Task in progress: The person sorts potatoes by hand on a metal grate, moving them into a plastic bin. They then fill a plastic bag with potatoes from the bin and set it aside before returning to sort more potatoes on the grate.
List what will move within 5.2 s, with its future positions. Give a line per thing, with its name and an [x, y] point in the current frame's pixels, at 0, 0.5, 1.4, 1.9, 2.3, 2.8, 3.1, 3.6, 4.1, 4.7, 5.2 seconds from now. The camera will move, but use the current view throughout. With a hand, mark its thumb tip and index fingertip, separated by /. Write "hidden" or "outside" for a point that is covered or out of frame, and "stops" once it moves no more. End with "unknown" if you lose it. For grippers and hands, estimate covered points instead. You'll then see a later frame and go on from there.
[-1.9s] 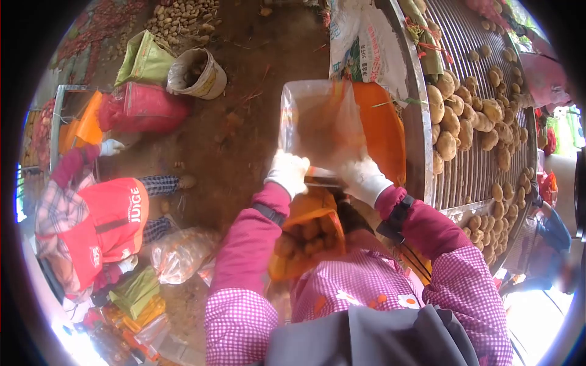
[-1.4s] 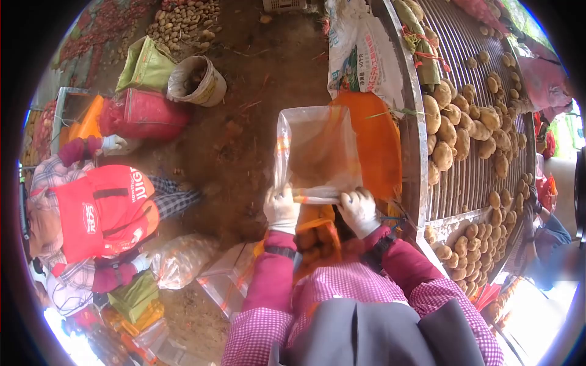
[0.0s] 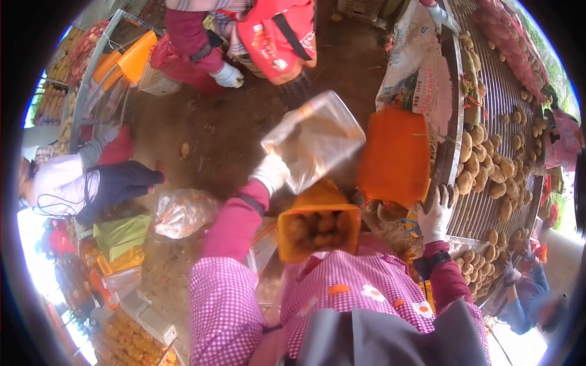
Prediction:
clear plastic bag with orange stripes: [314, 140] [271, 165] [240, 167] [239, 168] [236, 172] stops
loose pile of potatoes: [481, 265] [481, 265] [481, 265] [481, 265] [481, 265] [481, 265] [481, 265] [481, 265] [481, 265] [487, 290] [493, 290]
left hand: [279, 172]/[278, 174] [250, 205]/[252, 204] [264, 203]/[257, 197] [273, 191]/[268, 190] [276, 211]/[254, 195] [279, 303]/[266, 296] [310, 278]/[297, 266] [429, 271]/[449, 251] [429, 266]/[448, 238] [427, 256]/[445, 232] [473, 267]/[468, 259]
right hand: [422, 203]/[438, 186] [419, 205]/[435, 189] [418, 205]/[433, 191] [417, 206]/[430, 194] [419, 209]/[431, 199] [424, 257]/[444, 240] [432, 307]/[446, 298] [434, 304]/[453, 296] [445, 313]/[461, 302] [469, 280]/[479, 271] [478, 288]/[482, 273]

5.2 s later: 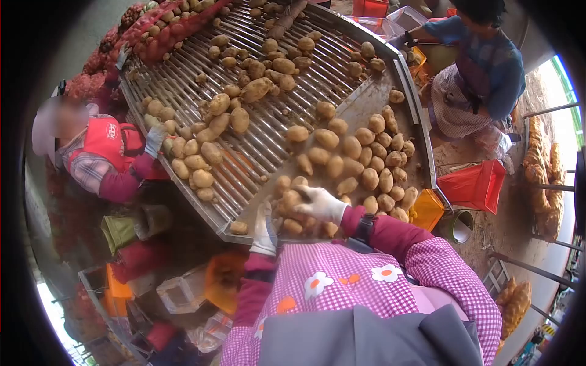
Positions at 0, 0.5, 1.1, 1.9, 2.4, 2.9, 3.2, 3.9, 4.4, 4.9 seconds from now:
handful of large potatoes: [290, 203] [259, 226] [262, 231] [225, 302] [173, 312] hidden hidden hidden hidden hidden
loose pile of potatoes: [357, 163] [345, 170] [343, 169] [318, 199] [318, 199] [330, 196] [348, 180] [357, 179] [351, 177] [354, 171]
left hand: [267, 205]/[273, 198] [232, 212]/[254, 208] [238, 217]/[262, 209] [208, 301]/[219, 302] [169, 322]/[168, 311] [242, 245]/[235, 239] [265, 233]/[251, 221] [291, 224]/[284, 206] [278, 227]/[273, 219] [326, 227]/[329, 220]
right hand: [296, 209]/[295, 187] [323, 144]/[317, 128] [315, 203]/[297, 193] [287, 239]/[283, 232] [310, 234]/[306, 226] [299, 228]/[293, 211] [310, 229]/[300, 210] [358, 223]/[362, 206] [350, 169]/[347, 154] [353, 183]/[351, 167]

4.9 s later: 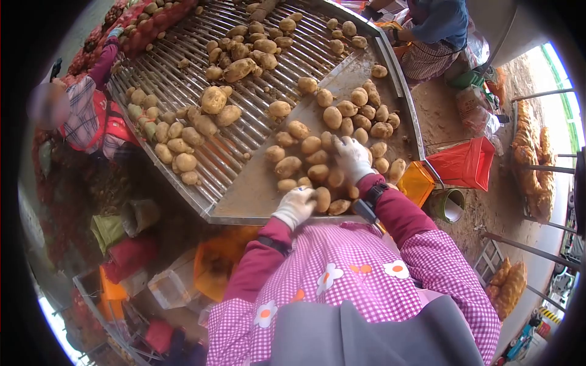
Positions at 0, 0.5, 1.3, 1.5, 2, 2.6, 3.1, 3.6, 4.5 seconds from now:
handful of oblong potatoes: hidden hidden [277, 198] [277, 198] [277, 197] [269, 176] [286, 192] [294, 185] [276, 196]
loose pile of potatoes: [339, 142] [337, 147] [344, 140] [334, 146] [331, 142] [328, 148] [321, 159] [332, 137] [320, 148]
left hand: [313, 201]/[315, 193] [290, 196]/[289, 185] [286, 204]/[274, 191] [285, 203]/[274, 190] [286, 201]/[274, 189] [276, 168]/[276, 169] [254, 171]/[282, 171] [265, 166]/[292, 160] [251, 182]/[274, 188]
right hand: [338, 155]/[335, 138] [341, 165]/[335, 156] [334, 176]/[329, 147] [359, 120]/[370, 102] [350, 116]/[351, 101] [332, 136]/[337, 119] [352, 131]/[343, 121] [303, 178]/[296, 160] [314, 135]/[314, 112]

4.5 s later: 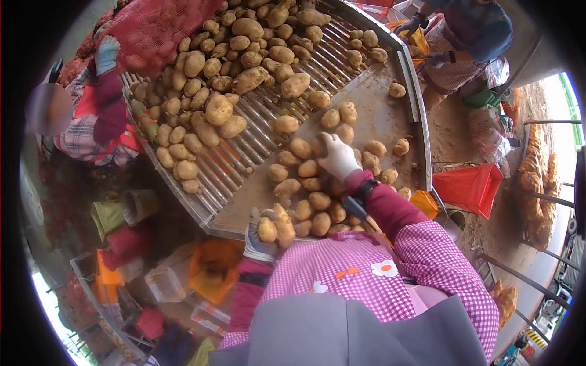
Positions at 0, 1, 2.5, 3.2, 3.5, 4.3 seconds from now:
handful of oblong potatoes: [276, 226] [272, 244] hidden hidden hidden hidden
loose pile of potatoes: [325, 178] [295, 211] [345, 185] [347, 180] [339, 178] [338, 183]
left hand: [251, 209]/[273, 218] [270, 226]/[283, 213] [243, 223]/[231, 212] [243, 224]/[232, 212] [244, 225]/[233, 214] [246, 243]/[240, 226]
right hand: [320, 158]/[323, 133] [292, 224]/[274, 195] [337, 201]/[338, 175] [364, 188]/[372, 170] [353, 205]/[371, 186] [265, 181]/[274, 154]

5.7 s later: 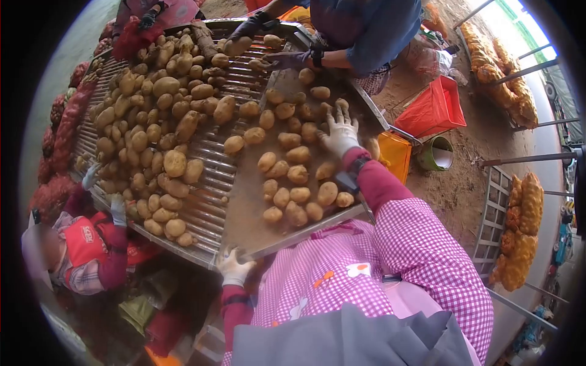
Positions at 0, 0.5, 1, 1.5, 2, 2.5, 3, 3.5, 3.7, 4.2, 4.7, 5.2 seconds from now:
handful of small potatoes: hidden hidden hidden hidden hidden hidden [254, 216] [249, 226] [250, 225] [259, 215] [253, 223] [227, 230]
loose pile of potatoes: [298, 160] [302, 162] [301, 162] [298, 157] [301, 143] [298, 132] [284, 135] [284, 135] [284, 135] [293, 139] [305, 147] [305, 147]
left hand: [254, 263]/[239, 250] [253, 263]/[239, 250] [256, 263]/[241, 250] [257, 262]/[244, 252] [257, 261]/[245, 252] [257, 262]/[244, 251] [235, 212]/[250, 201] [232, 220]/[244, 209] [233, 218]/[246, 209] [243, 203]/[257, 198] [236, 209]/[252, 194] [204, 230]/[216, 211]
right hand: [318, 132]/[330, 110] [354, 184]/[351, 164] [324, 181]/[323, 163] [331, 186]/[328, 167] [323, 202]/[316, 191] [271, 201]/[260, 184] [262, 214]/[245, 190] [301, 114]/[297, 109] [314, 119]/[310, 115] [284, 137]/[289, 125] [261, 217]/[243, 205] [244, 125]/[239, 117]

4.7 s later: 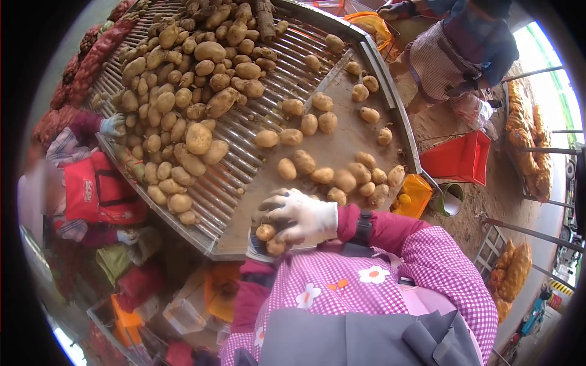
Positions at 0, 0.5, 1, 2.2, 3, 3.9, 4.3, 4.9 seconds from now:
handful of small potatoes: [272, 236] [243, 235] [230, 261] hidden hidden hidden hidden hidden
loose pile of potatoes: [339, 160] [339, 160] [339, 160] [343, 170] [360, 169] [345, 177] [338, 179] [340, 181]
left hand: [258, 217]/[277, 203] [218, 227]/[237, 212] [209, 257]/[222, 247] [197, 243]/[181, 242] [226, 233]/[218, 231] stops
right hand: [283, 233]/[268, 216] [284, 122]/[281, 112] [325, 168]/[323, 161] [290, 231]/[274, 214] [343, 210]/[339, 190] [378, 189]/[392, 172] [375, 157]/[386, 144] [378, 131]/[386, 117]

